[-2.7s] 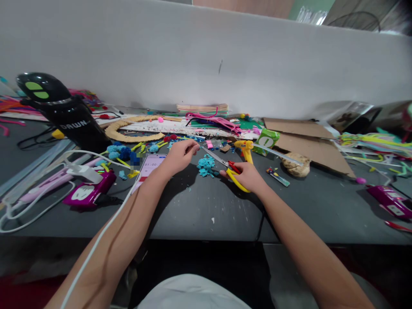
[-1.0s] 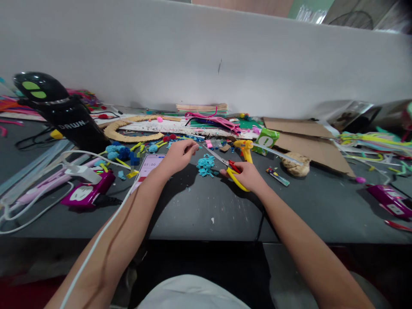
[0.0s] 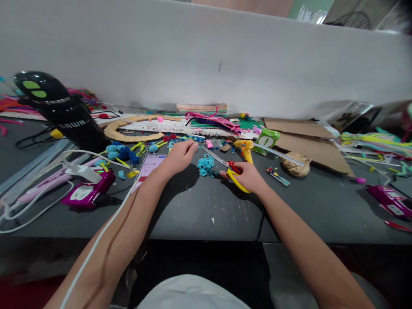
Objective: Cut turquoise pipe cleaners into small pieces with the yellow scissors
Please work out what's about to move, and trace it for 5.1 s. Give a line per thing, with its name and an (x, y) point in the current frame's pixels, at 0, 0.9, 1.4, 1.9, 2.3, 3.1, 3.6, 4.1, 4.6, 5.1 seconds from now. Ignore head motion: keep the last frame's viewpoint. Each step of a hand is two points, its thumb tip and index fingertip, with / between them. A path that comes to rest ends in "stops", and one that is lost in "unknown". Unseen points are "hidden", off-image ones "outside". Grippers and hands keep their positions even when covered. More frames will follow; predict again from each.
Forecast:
short turquoise pipe cleaner: (198, 146) (199, 145) (199, 146) (184, 157) hidden hidden hidden hidden hidden hidden
short turquoise pipe cleaner: hidden hidden hidden hidden hidden (199, 160) (200, 150) (200, 147) stops
left hand: (199, 145)/(195, 154) (199, 145)/(195, 155) (198, 145)/(196, 154) (185, 153)/(185, 153) (193, 166)/(199, 164) (196, 161)/(199, 160) (200, 149)/(197, 154) (200, 148)/(199, 152) stops

